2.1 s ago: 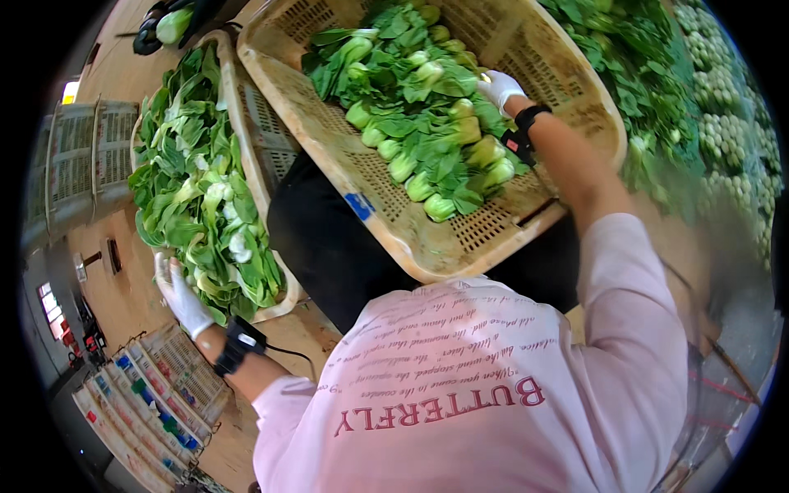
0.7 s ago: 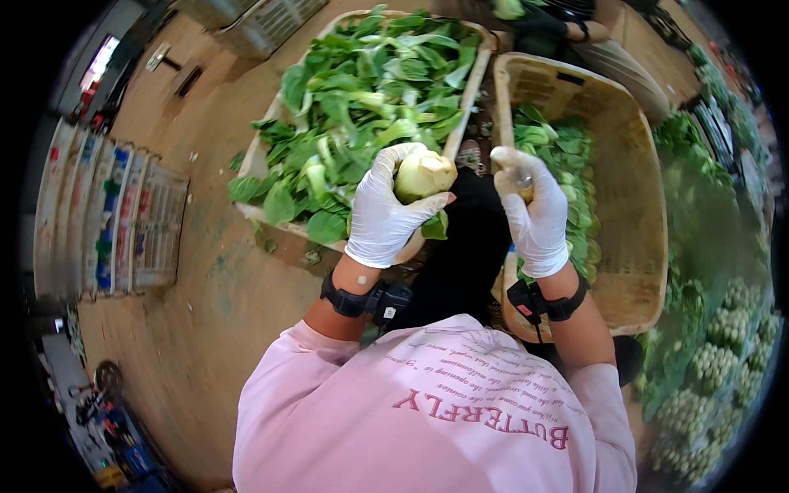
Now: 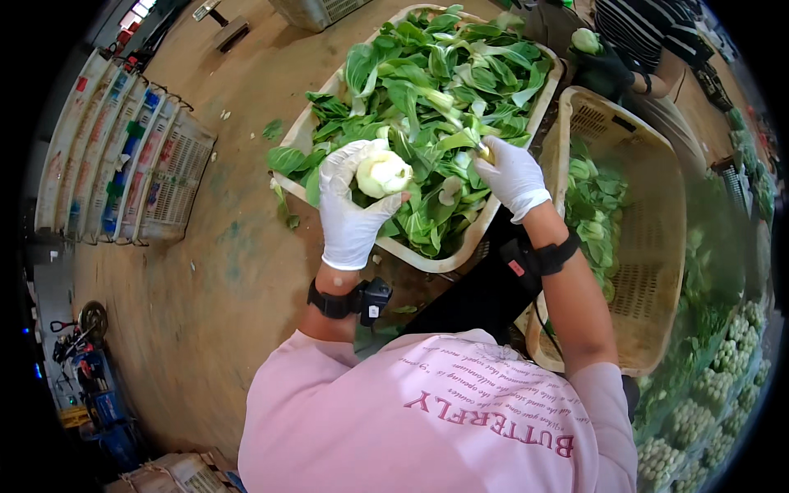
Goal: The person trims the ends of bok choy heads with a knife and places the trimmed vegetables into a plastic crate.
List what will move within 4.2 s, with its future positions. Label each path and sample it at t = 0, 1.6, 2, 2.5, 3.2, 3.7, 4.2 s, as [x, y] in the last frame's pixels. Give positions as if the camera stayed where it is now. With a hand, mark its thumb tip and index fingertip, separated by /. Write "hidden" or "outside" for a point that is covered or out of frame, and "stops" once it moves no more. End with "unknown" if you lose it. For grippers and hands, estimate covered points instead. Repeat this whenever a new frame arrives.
knife with yellowish handle: [469, 136] [440, 129] [396, 174] [420, 164] [395, 180] [446, 147] [486, 124]
small bok choy head: [385, 177] [398, 232] [388, 204] [400, 200] [405, 189] [397, 195] [380, 160]
left hand: [411, 195]/[372, 157] [402, 247]/[412, 203] [396, 202]/[388, 168] [415, 206]/[393, 183] [425, 198]/[405, 178] [400, 188]/[390, 164] [345, 165]/[376, 158]
right hand: [470, 162]/[474, 153] [448, 188]/[432, 172] [440, 194]/[432, 171] [442, 189]/[445, 180] [435, 199]/[440, 187] [457, 177]/[462, 172] [467, 161]/[463, 157]

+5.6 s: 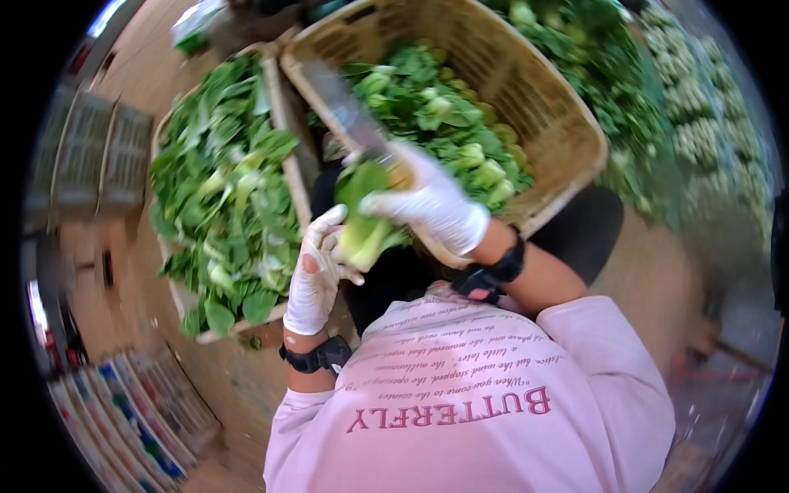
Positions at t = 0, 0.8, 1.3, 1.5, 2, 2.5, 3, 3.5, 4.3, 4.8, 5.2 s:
knife with yellowish handle: [355, 121] [614, 59] [648, 74] [691, 171] [684, 159] [678, 148] [350, 160] [230, 296] [189, 230] [194, 107] [204, 238]
large bok choy head: hidden [458, 177] [455, 142] [452, 124] [429, 141] [450, 177] [289, 274] [251, 286] [235, 270] [231, 298] [231, 277]
left hand: [305, 253]/[335, 212] [466, 156]/[458, 149] [438, 149]/[432, 137] [458, 114]/[441, 99] [406, 105]/[422, 113] [416, 142]/[435, 130] [297, 279]/[240, 219] [257, 275]/[216, 261] [254, 262]/[207, 255] [215, 317]/[199, 275] [228, 276]/[213, 248]
right hand: [374, 203]/[369, 159] [594, 77]/[584, 69] [646, 94]/[634, 81] [670, 168]/[668, 163] [529, 201]/[534, 200] [651, 159]/[647, 155] [400, 180]/[364, 161] [252, 263]/[239, 259] [226, 273]/[219, 231] [204, 151]/[206, 142] [229, 260]/[223, 244]

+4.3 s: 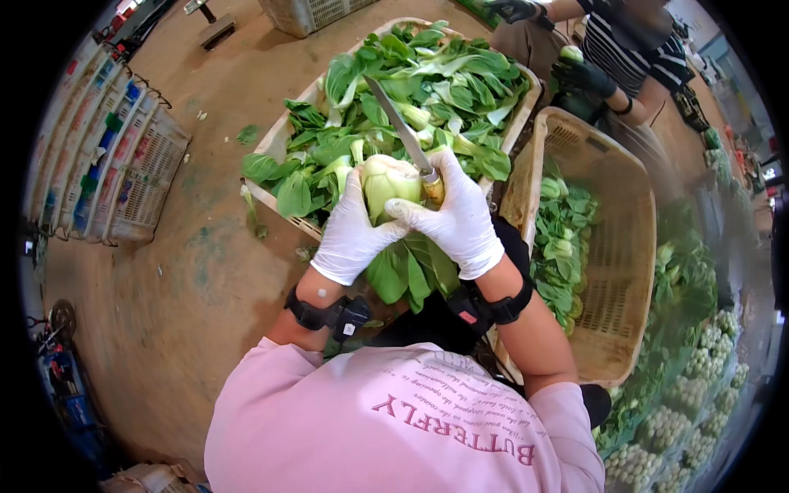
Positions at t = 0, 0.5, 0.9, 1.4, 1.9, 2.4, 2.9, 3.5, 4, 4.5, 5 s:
knife with yellowish handle: [407, 138] [510, 79] [411, 160] [380, 201] [401, 146] [468, 87] [373, 216] [516, 162] [455, 200] [428, 174] [454, 164]
large bok choy head: [396, 210] [373, 225] [388, 210] [390, 213] [397, 221] [373, 231] [376, 209] [369, 200] [375, 200] [388, 205] [390, 203]
left hand: [419, 225]/[378, 165] [354, 226]/[354, 168] [397, 210]/[387, 167] [412, 227]/[385, 189] [391, 226]/[384, 176] [339, 215]/[375, 182] [399, 224]/[380, 181] [329, 168]/[353, 154] [369, 178]/[359, 152] [396, 188]/[370, 156] [398, 194]/[362, 163]
right hand: [397, 207]/[421, 171] [477, 111]/[477, 104] [411, 202]/[415, 183] [433, 210]/[435, 199] [414, 204]/[407, 164] [456, 131]/[465, 117] [424, 215]/[420, 203] [463, 212]/[459, 200] [437, 226]/[443, 212] [422, 218]/[424, 216] [431, 208]/[429, 211]

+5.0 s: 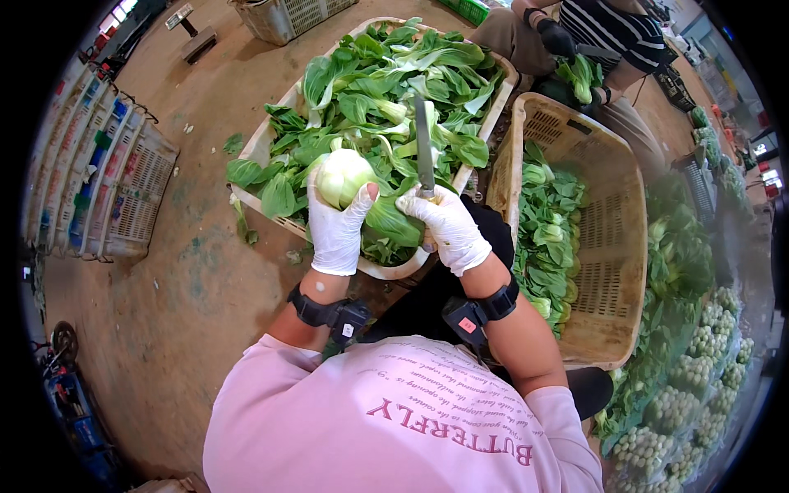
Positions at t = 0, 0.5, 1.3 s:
knife with yellowish handle: [424, 150] [492, 139] [689, 329]
large bok choy head: [364, 194] [312, 194] [665, 328]
left hand: [369, 183]/[334, 157] [249, 184]/[286, 152] [524, 214]/[539, 222]
right hand: [404, 195]/[403, 199] [466, 184]/[472, 163] [677, 334]/[673, 324]

